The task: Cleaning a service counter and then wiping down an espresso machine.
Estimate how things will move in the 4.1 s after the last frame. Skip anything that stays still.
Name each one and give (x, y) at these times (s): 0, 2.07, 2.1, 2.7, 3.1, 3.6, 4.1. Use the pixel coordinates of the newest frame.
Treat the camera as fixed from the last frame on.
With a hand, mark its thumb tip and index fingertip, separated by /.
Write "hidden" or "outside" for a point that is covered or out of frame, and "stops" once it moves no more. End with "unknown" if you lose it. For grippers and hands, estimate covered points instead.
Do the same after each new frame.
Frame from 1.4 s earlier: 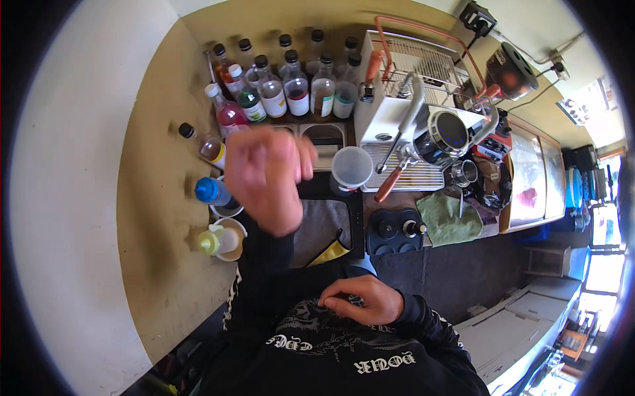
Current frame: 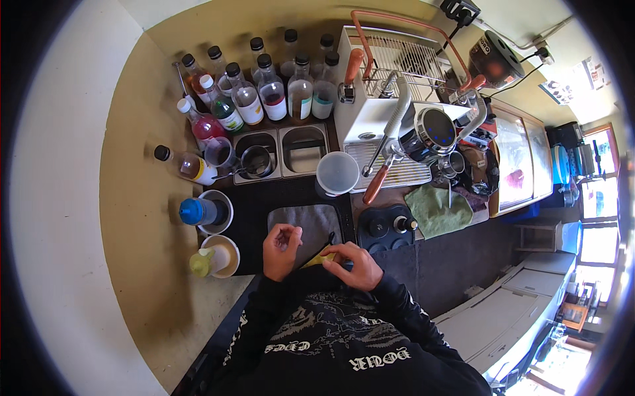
yellow and grey microfiber cloth: (308, 232) (308, 237) (306, 236) (339, 256) (362, 256) (330, 236) (330, 243)
tall clear plastic container with white lid: (337, 174) (337, 174) (337, 174) (337, 174) (316, 184) (292, 236) (288, 221)
left hand: (300, 230)/(298, 232) (327, 255)/(317, 245) (325, 256)/(316, 247) (330, 223)/(304, 187) (332, 203)/(298, 167) (301, 264)/(278, 214) (303, 243)/(258, 209)
right hand: (329, 263)/(329, 253) (344, 255)/(343, 239) (341, 257)/(339, 240) (346, 269)/(346, 264) (383, 261)/(373, 252) (328, 231)/(315, 236) (349, 228)/(332, 226)

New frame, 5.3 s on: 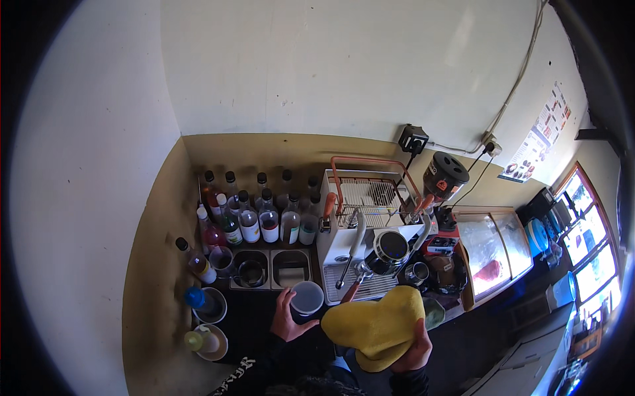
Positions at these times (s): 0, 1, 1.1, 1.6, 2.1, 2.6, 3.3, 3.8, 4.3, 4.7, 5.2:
yellow and grey microfiber cloth: (377, 328) (303, 240) (309, 218) (331, 219) (329, 216) (322, 333) (459, 294) (387, 290) (397, 325) (338, 360) (341, 365)
left hand: (315, 322)/(293, 293) (296, 224)/(297, 217) (319, 213)/(320, 211) (341, 210)/(341, 205) (324, 203)/(327, 203) (311, 302)/(317, 304) (324, 347)/(324, 342) (306, 351)/(307, 345) (306, 354)/(307, 338) (322, 356)/(323, 350) (320, 357)/(317, 358)
right hand: (424, 320)/(401, 305) (363, 311)/(344, 312) (363, 316)/(343, 316) (368, 321)/(348, 318) (363, 325)/(345, 321) (347, 334)/(340, 322) (503, 279)/(498, 267) (401, 257)/(400, 240) (437, 302)/(426, 295) (358, 334)/(347, 330) (365, 357)/(353, 344)

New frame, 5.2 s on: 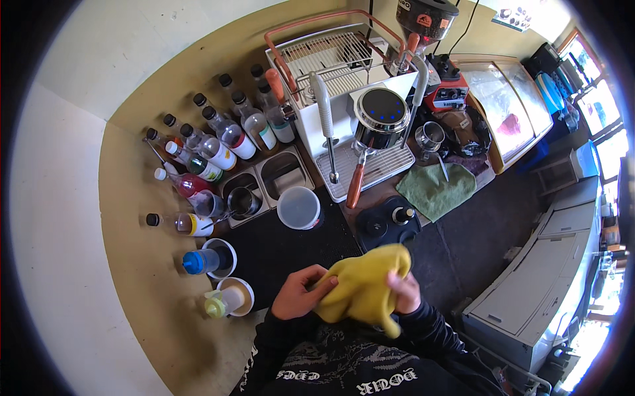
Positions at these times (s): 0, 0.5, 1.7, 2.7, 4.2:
yellow and grey microfiber cloth: (362, 287) (408, 117) (315, 253) (295, 297) (259, 155)
left hand: (336, 281)/(335, 281) (329, 285)/(330, 282) (282, 262)/(287, 250) (224, 308)/(220, 303) (269, 140)/(274, 129)
right hand: (386, 275)/(370, 256) (404, 109)/(409, 91) (336, 229)/(332, 222) (407, 262)/(347, 254) (334, 274)/(326, 266)

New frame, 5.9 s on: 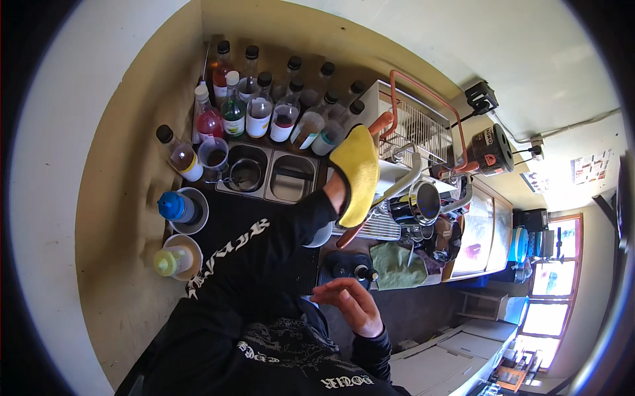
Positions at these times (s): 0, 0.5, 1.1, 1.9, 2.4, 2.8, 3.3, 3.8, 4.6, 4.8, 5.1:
yellow and grey microfiber cloth: (357, 172) (313, 246) (356, 289) (426, 195) (413, 192) (419, 187) (419, 193) (425, 187) (456, 206) (459, 235) (403, 271)
left hand: (394, 133)/(398, 146) (325, 249)/(323, 223) (328, 282)/(338, 274) (376, 297)/(377, 290) (361, 321)/(361, 317) (362, 325)/(361, 319) (356, 309)/(353, 305) (358, 303)/(355, 299) (364, 294)/(362, 288) (383, 289)/(378, 273) (384, 274)/(374, 258)
right hand: (344, 294)/(329, 284) (380, 290)/(359, 246) (403, 294)/(402, 272) (426, 196)/(431, 181) (414, 190)/(418, 176) (419, 190)/(426, 176) (422, 189)/(424, 178) (427, 188)/(428, 176) (467, 211)/(458, 197) (469, 241)/(456, 224) (436, 271)/(415, 263)

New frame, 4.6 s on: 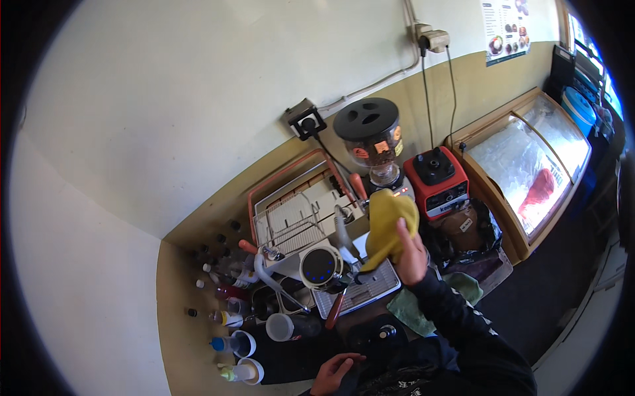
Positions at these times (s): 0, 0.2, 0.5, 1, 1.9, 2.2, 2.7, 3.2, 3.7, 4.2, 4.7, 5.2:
yellow and grey microfiber cloth: (389, 228) (402, 260) (360, 331) (329, 352) (380, 236) (367, 242) (371, 246) (368, 244) (394, 272) (399, 292) (369, 241) (373, 246)
left hand: (350, 360)/(358, 354) (347, 354)/(356, 337) (346, 340)/(347, 326) (301, 361)/(302, 345) (358, 365)/(366, 352) (360, 366)/(365, 356) (364, 358)/(368, 353) (360, 358)/(364, 353) (368, 337)/(370, 323) (370, 324)/(372, 317) (344, 345)/(351, 341) (335, 352)/(342, 349)
right hand: (402, 222)/(391, 214) (419, 256)/(396, 248) (380, 321)/(358, 321) (364, 338)/(342, 330) (378, 235)/(379, 214) (366, 237)/(369, 217) (371, 244)/(373, 227) (368, 242)/(371, 223) (400, 272)/(386, 263) (422, 273)/(403, 269) (366, 229)/(362, 225) (382, 216)/(370, 222)

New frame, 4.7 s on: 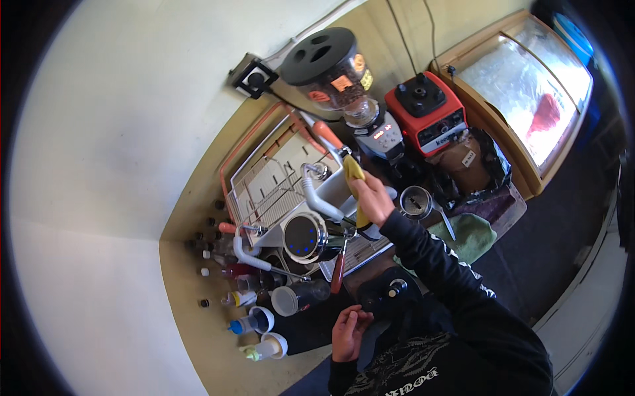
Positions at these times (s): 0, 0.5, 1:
left hand: (351, 312)/(358, 305) (343, 319)/(351, 315) (343, 325)/(350, 320)
right hand: (351, 180)/(348, 176) (367, 163)/(354, 171) (360, 171)/(355, 168)

